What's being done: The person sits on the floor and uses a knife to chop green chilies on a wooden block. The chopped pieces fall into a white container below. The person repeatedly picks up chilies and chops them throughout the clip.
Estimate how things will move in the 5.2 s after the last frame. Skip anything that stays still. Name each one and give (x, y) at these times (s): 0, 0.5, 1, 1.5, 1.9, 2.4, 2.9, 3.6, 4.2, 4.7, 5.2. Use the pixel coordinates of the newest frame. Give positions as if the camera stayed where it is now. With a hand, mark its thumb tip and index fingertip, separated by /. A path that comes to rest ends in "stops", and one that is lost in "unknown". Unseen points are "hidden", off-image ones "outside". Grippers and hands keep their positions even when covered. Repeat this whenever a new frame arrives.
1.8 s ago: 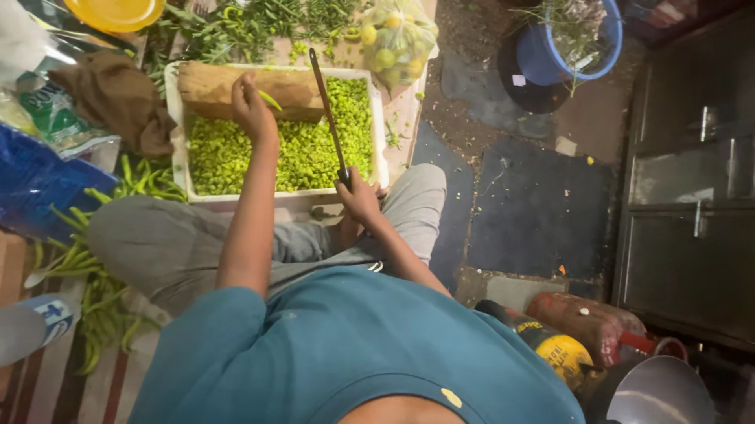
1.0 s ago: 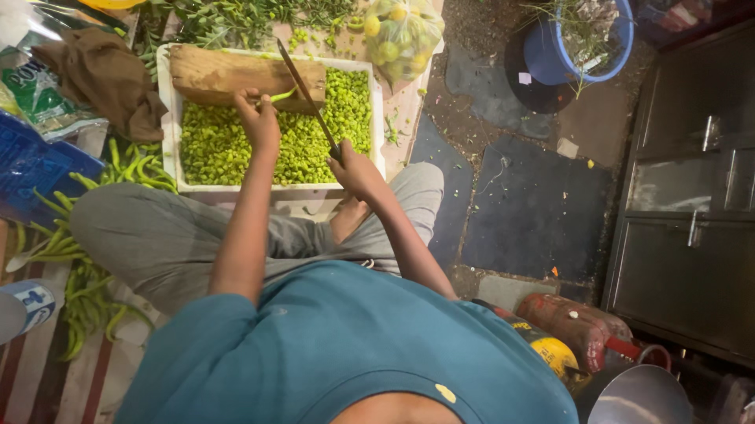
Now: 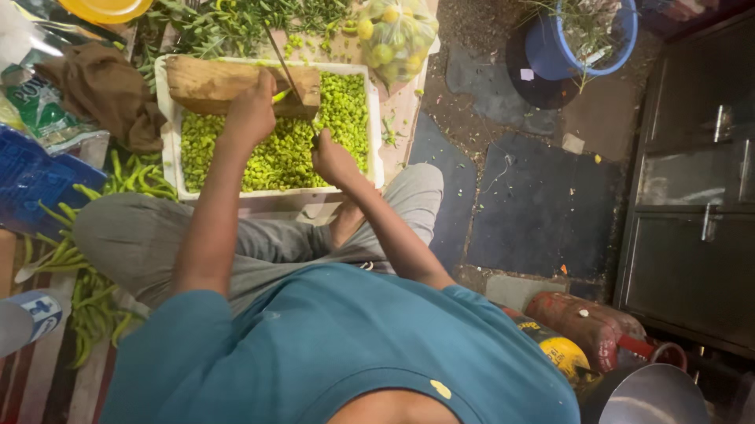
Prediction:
long knife with black handle: (296, 90) (289, 88) (290, 81) (287, 80) (283, 92) (280, 83) (279, 93) (276, 99) (273, 96) (277, 102) (279, 94)
green chili: (278, 97) (280, 99) (283, 98) (282, 99) (280, 110) (279, 105) (275, 106) (262, 99) (250, 91) (265, 97) (262, 94)
left hand: (264, 100)/(266, 77) (268, 108)/(273, 93) (268, 108)/(273, 89) (269, 108)/(273, 92) (271, 108)/(275, 89) (277, 108)/(268, 96) (262, 104)/(253, 108) (266, 114)/(247, 113) (248, 90)/(242, 87) (262, 96)/(252, 94) (265, 95)/(256, 98)
right hand: (313, 146)/(320, 138) (308, 142)/(317, 133) (309, 131)/(315, 124) (308, 133)/(312, 123) (298, 131)/(304, 109) (298, 137)/(305, 127) (297, 138)/(305, 130) (295, 146)/(304, 140) (296, 147)/(302, 136) (299, 140)/(300, 132) (296, 136)/(298, 128)

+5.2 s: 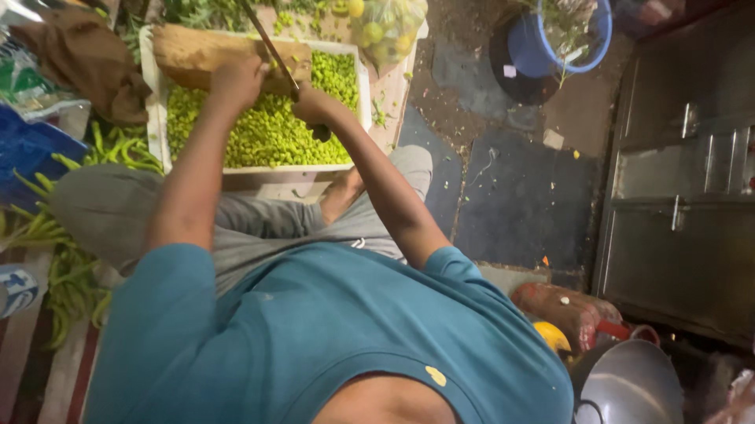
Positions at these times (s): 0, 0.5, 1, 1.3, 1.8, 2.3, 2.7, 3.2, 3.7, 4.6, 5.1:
long knife with black handle: (282, 66) (275, 71) (273, 70) (272, 72) (272, 74) (270, 73) (267, 70) (269, 76) (266, 74) (285, 89) (293, 93)
green chili: (264, 67) (280, 76) (267, 76) (269, 78) (268, 77) (271, 72) (274, 74) (280, 74) (277, 70) (291, 81) (291, 81)
left hand: (267, 68)/(258, 72) (274, 79)/(264, 76) (255, 78)/(259, 71) (254, 79)/(261, 69) (251, 82)/(259, 75) (254, 79)/(258, 63) (256, 77)/(261, 68) (256, 79)/(261, 64) (265, 68)/(265, 68) (247, 92)/(241, 89) (247, 167)/(238, 173)
right hand: (299, 108)/(300, 102) (297, 119)/(302, 113) (296, 114)/(301, 99) (295, 121)/(300, 107) (293, 108)/(295, 108) (292, 122)/(292, 113) (289, 112)/(292, 101) (290, 113)/(300, 91) (290, 111)/(303, 87) (297, 130)/(307, 121) (300, 140)/(311, 120)

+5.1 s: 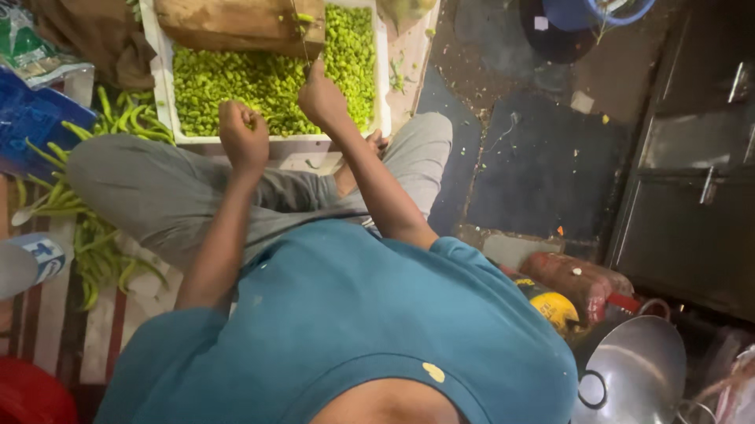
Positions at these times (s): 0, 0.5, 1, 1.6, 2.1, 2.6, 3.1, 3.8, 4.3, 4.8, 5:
long knife with black handle: (303, 38) (321, 45) (318, 48) (307, 81) (289, 85) (286, 93) (277, 89) (276, 83) (273, 81) (316, 71) (309, 66)
green chili: hidden hidden hidden hidden hidden hidden hidden hidden (162, 80) (235, 22) (244, 24)
left hand: (254, 118)/(244, 124) (253, 122)/(245, 127) (248, 117)/(239, 124) (18, 223)/(15, 221) (161, 194)/(164, 188) (138, 177)/(140, 169) (165, 210)/(168, 198) (127, 250)/(114, 237) (141, 75)/(129, 64) (245, 27)/(247, 28) (241, 32)/(248, 43)
right hand: (310, 92)/(322, 70) (323, 96)/(335, 87) (323, 99)/(333, 83) (317, 127)/(323, 114) (315, 127)/(319, 117) (314, 135)/(320, 124) (310, 134)/(317, 123) (311, 134)/(320, 124) (312, 137)/(319, 128) (325, 136)/(335, 124) (325, 138)/(334, 126)

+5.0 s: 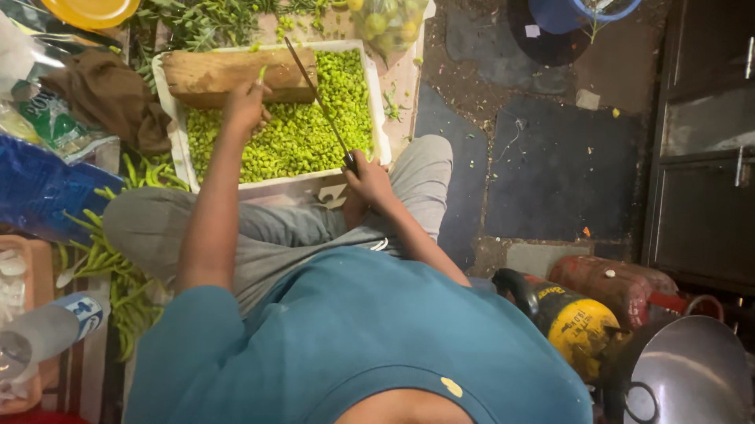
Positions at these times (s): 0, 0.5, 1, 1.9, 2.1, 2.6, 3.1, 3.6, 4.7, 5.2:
long knife with black handle: (323, 108) (325, 110) (325, 111) (280, 90) (272, 77) (271, 80) (271, 79) (267, 81) (266, 82) (257, 79)
green chili: (261, 80) (240, 102) (246, 93) (262, 98) (257, 93) stops
left hand: (259, 88)/(266, 96) (241, 109)/(253, 116) (239, 107)/(252, 110) (255, 108)/(249, 129) (249, 100)/(239, 121) (254, 100)/(244, 118) (255, 97)/(245, 117) (258, 91)/(252, 112) (246, 94)/(260, 110) (250, 95)/(259, 107)
right hand: (345, 173)/(353, 160) (343, 171)/(352, 158) (343, 170)/(352, 153) (302, 136)/(312, 125) (306, 126)/(315, 121) (295, 120)/(306, 112) (299, 122)/(303, 118) (287, 114)/(295, 103) (284, 122)/(295, 105) (287, 118)/(289, 107)

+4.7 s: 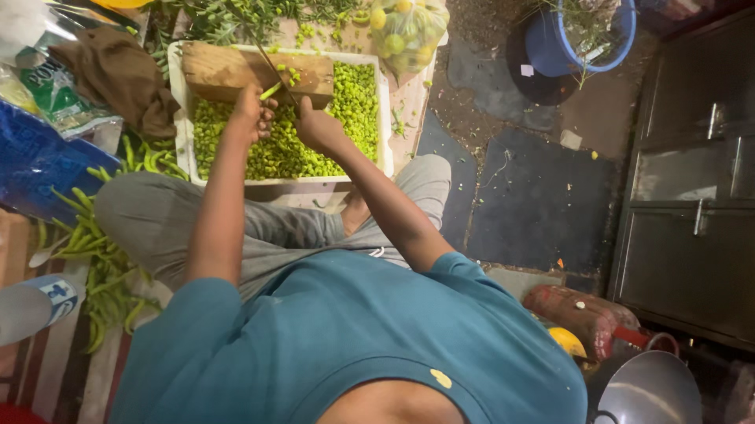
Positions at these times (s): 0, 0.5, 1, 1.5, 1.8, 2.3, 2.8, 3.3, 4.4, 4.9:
long knife with black handle: (282, 80) (275, 76) (270, 78) (269, 77) (266, 74) (269, 73) (268, 75) (270, 77) (285, 150) (348, 129)
left hand: (259, 89)/(271, 106) (262, 91)/(269, 104) (262, 93)/(269, 107) (263, 92)/(273, 103) (264, 86)/(273, 100) (261, 79)/(272, 97) (262, 82)/(273, 97) (266, 81)/(273, 103) (50, 187)/(28, 171) (116, 110)/(115, 110)
right hand: (295, 121)/(307, 106) (300, 117)/(302, 107) (293, 117)/(302, 107) (294, 118)/(300, 108) (293, 114)/(300, 106) (292, 112)/(299, 102) (288, 116)/(297, 108) (290, 116)/(293, 107) (314, 189)/(319, 177) (355, 190)/(362, 184)

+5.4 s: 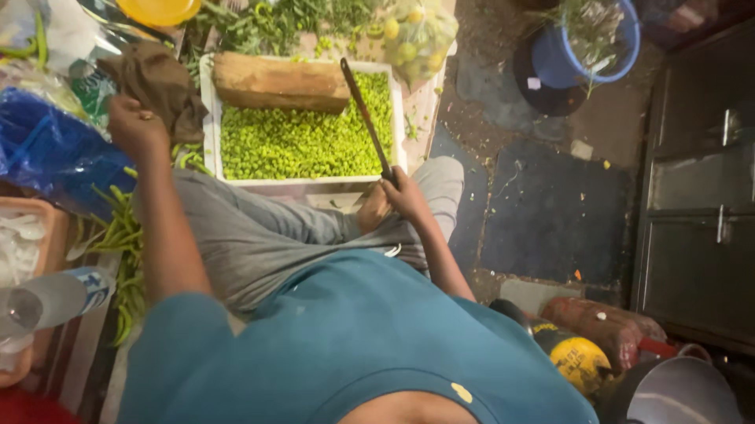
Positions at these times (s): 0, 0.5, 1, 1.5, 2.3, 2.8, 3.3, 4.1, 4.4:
long knife with black handle: (369, 125) (345, 63) (330, 56) (338, 57) (315, 91) (315, 84) (312, 86) (308, 84) (305, 84)
green chili: hidden (305, 125) (312, 132) (313, 128) (306, 101) stops
left hand: (139, 119)/(132, 101) (294, 118)/(268, 85) (317, 134)/(298, 108) (307, 143)/(317, 156) (306, 108)/(309, 114) (307, 107)/(311, 114) (306, 106)/(311, 116) (303, 102)/(309, 116) (302, 97)/(309, 111)
right hand: (382, 180)/(388, 173) (329, 132)/(340, 122) (321, 136)/(330, 119) (317, 127)/(325, 115) (340, 132)/(344, 123) (336, 129)/(339, 127) (336, 127)/(340, 120) (328, 129)/(333, 118) (326, 131)/(333, 123)

